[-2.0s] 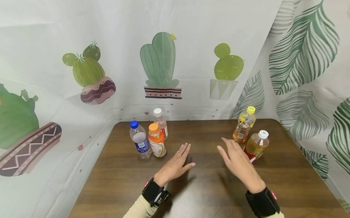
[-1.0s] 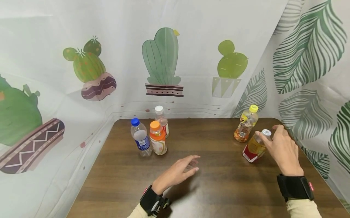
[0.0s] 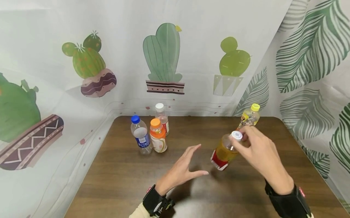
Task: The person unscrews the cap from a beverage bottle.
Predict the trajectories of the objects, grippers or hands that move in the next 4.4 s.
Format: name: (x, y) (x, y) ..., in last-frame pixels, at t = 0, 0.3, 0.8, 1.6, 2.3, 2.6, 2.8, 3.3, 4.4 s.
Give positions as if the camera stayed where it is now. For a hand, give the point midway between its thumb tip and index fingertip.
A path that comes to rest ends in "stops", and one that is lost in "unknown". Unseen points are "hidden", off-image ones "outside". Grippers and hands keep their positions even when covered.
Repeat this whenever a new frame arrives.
amber tea bottle with red label: (225, 152) (205, 160) (200, 160) (200, 168) (201, 171) (200, 166) (199, 163) (198, 161) (201, 166)
white bottle cap with printed code: (236, 136) (213, 143) (212, 145) (210, 150) (211, 153) (210, 149) stops
left hand: (202, 158) (206, 160) (201, 160) (201, 170) (202, 173) (201, 167) (201, 164) (200, 161) (202, 167)
right hand: (233, 138) (211, 145) (209, 148) (208, 152) (208, 157) (209, 152) (208, 151) (206, 148) (207, 153)

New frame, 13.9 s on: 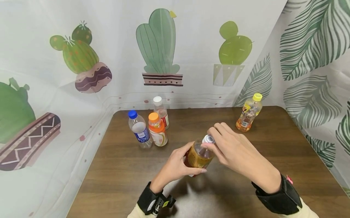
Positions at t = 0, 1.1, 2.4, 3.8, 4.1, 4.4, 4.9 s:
amber tea bottle with red label: (200, 155) (198, 153) (200, 155) (195, 153) (191, 150) stops
white bottle cap with printed code: (208, 140) (211, 138) (211, 141) (218, 136) (219, 141) (217, 144) (214, 149)
left hand: (201, 156) (201, 153) (200, 156) (196, 155) (192, 152) stops
right hand: (203, 142) (209, 141) (207, 145) (212, 137) (213, 141) (213, 144) (212, 149)

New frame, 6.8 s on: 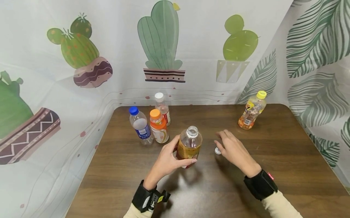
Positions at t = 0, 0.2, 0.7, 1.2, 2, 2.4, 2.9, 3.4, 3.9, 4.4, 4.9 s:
amber tea bottle with red label: (189, 146) (189, 146) (190, 146) (192, 145) (212, 128) (219, 127) (220, 129) stops
left hand: (190, 148) (189, 146) (188, 144) (190, 143) (186, 140) stops
right hand: (213, 138) (207, 132) (189, 141) (189, 141) (212, 125) (218, 124) (218, 125) (218, 125) (224, 123) (257, 103) (259, 96)

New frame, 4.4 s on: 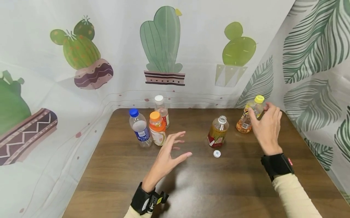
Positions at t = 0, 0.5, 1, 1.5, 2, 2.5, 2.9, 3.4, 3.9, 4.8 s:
yellow-capped bottle with yellow label: (250, 115) (250, 115) (249, 115) (252, 114) (255, 108) (235, 122) (212, 145) (197, 156) (194, 155) (194, 153)
left hand: (185, 143) (185, 144) (185, 144) (184, 144) (186, 145) (189, 146) (194, 150) (197, 157) (196, 156) (194, 152)
right hand: (255, 106) (257, 100) (255, 100) (259, 99) (265, 89) (243, 103) (212, 129) (193, 142) (196, 139) (202, 135)

